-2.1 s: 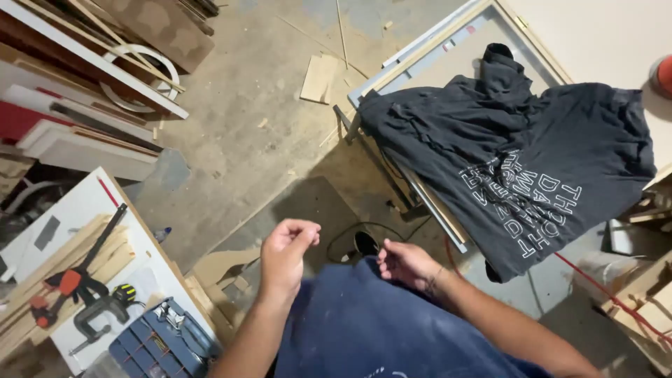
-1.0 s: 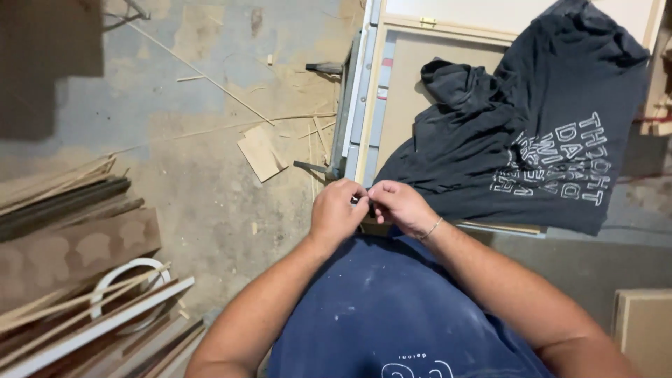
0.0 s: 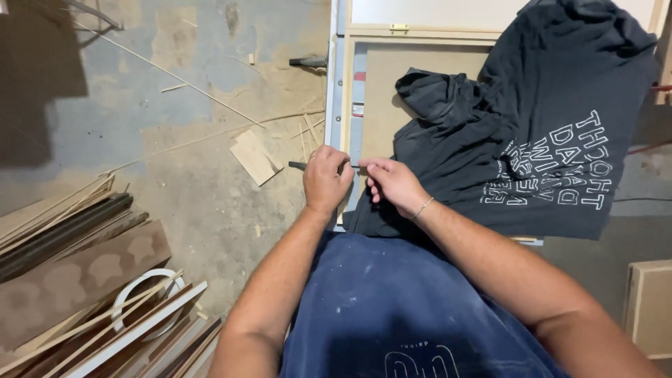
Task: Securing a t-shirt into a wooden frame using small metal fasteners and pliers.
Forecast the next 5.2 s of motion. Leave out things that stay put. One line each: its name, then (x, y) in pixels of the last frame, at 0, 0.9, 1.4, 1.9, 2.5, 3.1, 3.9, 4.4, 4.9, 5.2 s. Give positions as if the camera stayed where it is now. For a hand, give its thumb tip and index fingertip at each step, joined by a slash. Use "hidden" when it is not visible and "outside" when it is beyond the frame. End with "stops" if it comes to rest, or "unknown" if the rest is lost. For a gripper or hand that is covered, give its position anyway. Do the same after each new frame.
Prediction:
black t-shirt with white lettering: (517, 142) (517, 142) (517, 142) (517, 142) (517, 142) (517, 142) (517, 142) (501, 149) (486, 144) (478, 141)
left hand: (347, 164)/(346, 162) (343, 163)/(337, 154) (348, 169)/(342, 160) (345, 168)/(343, 161) (344, 163)/(344, 162) (350, 160)/(351, 156) (353, 161)/(347, 155) (423, 99)/(423, 81) unknown

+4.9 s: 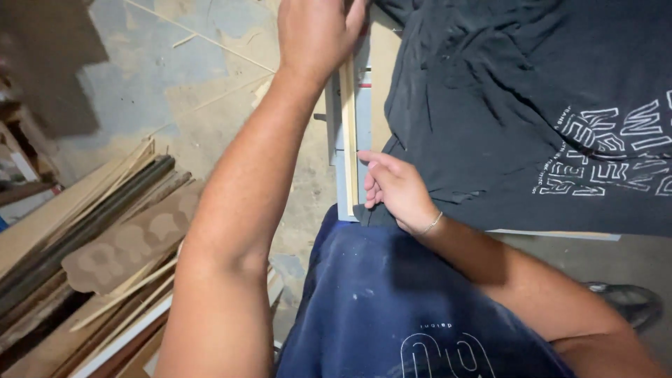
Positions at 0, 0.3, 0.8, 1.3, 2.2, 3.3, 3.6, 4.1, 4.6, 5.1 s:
right hand: (374, 167)/(358, 154) (372, 161)/(359, 150) (372, 160)/(357, 152) (371, 160)/(356, 152) (372, 160)/(357, 153) (371, 160)/(357, 152) (372, 162)/(357, 153) (416, 138)/(400, 125) (405, 150)/(388, 137) (409, 156)/(388, 144)

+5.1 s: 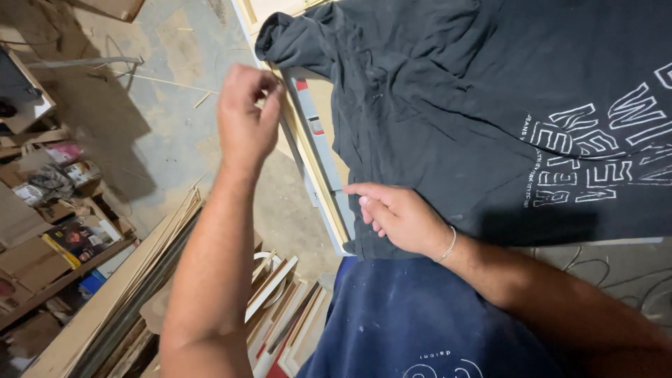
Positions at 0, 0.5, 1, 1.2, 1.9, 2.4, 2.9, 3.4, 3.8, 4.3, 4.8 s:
black t-shirt with white lettering: (509, 110) (509, 110) (509, 110) (509, 110) (509, 110) (509, 110) (536, 113) (535, 117) (527, 100) (521, 110) (514, 140)
bunch of small metal fasteners: hidden hidden hidden hidden hidden (518, 215) hidden hidden hidden outside hidden
left hand: (280, 89)/(275, 91) (298, 144)/(295, 143) (323, 219)/(320, 217) (331, 238)/(328, 237) (323, 208)/(321, 204) (331, 230)/(328, 228) (358, 167)/(351, 166) (317, 208)/(311, 211) (382, 154)/(375, 153) (354, 163)/(350, 161) (430, 260)/(431, 259)
right hand: (367, 200)/(347, 189) (364, 203)/(346, 193) (360, 208)/(342, 200) (364, 202)/(348, 192) (520, 192)/(502, 181) (527, 197)/(509, 187) (503, 209)/(487, 198) (563, 139)/(543, 129) (480, 15)/(462, 0) outside (571, 204)/(577, 206)

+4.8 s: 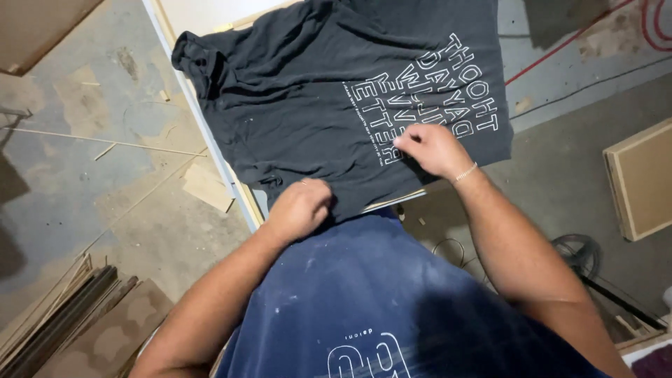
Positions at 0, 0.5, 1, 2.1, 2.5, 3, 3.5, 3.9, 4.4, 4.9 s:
black t-shirt with white lettering: (352, 100) (345, 117) (335, 116) stops
left hand: (326, 208)/(326, 205) (323, 237)/(321, 234) (313, 232)/(309, 231) (307, 220)/(306, 215) (284, 226)/(284, 221) (259, 219)/(258, 223) (256, 218)/(260, 231) stops
right hand: (396, 144)/(402, 148) (389, 181)/(401, 178) (379, 193)/(391, 184) (324, 185)/(316, 180) (292, 213)/(297, 212) (260, 204)/(263, 199) (260, 201)/(267, 199) stops

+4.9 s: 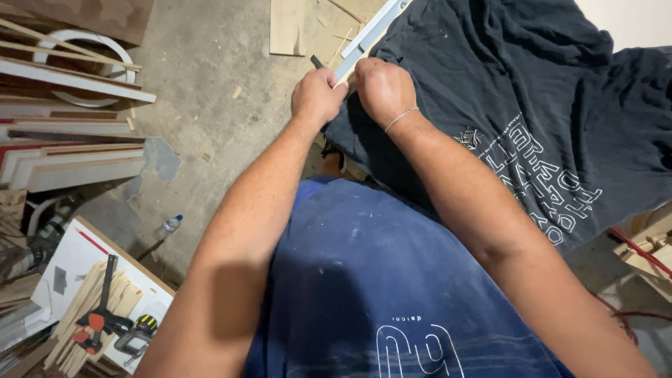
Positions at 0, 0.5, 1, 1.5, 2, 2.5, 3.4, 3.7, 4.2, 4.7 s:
black t-shirt with white lettering: (514, 108) (514, 108) (514, 108) (514, 108) (514, 108) (514, 108) (551, 140) (563, 141) (590, 151) (584, 162)
bunch of small metal fasteners: (468, 140) (468, 140) (468, 140) (468, 140) (468, 140) (468, 140) (469, 124) (470, 119) (488, 118) (489, 129)
left hand: (345, 83)/(335, 92) (336, 92)/(335, 94) (335, 92)/(337, 90) (332, 98)/(329, 96) (332, 98)/(324, 101) (384, 108)/(378, 100) (451, 137)/(453, 131) (486, 131)/(491, 122) (524, 134)/(532, 129) (398, 122)/(397, 117)
right hand: (364, 80)/(370, 83) (363, 78)/(371, 83) (361, 76)/(369, 80) (362, 74)/(369, 79) (361, 94)/(369, 92) (477, 149)/(481, 149) (477, 134)/(480, 133) (484, 124)/(477, 121) (496, 105)/(472, 112) (528, 113)/(507, 116)

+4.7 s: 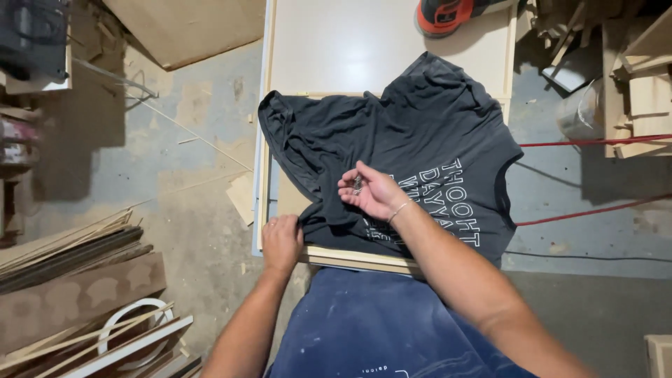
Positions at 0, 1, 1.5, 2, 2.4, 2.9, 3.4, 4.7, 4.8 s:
black t-shirt with white lettering: (399, 168) (298, 147) stops
bunch of small metal fasteners: (358, 184) (375, 201) hidden hidden hidden hidden hidden hidden hidden
left hand: (298, 225)/(294, 224) (257, 247)/(255, 245) (240, 354)/(251, 355) outside outside outside outside outside outside
right hand: (359, 163)/(346, 176) (374, 178)/(350, 197) (267, 329)/(268, 325) outside outside outside outside outside outside

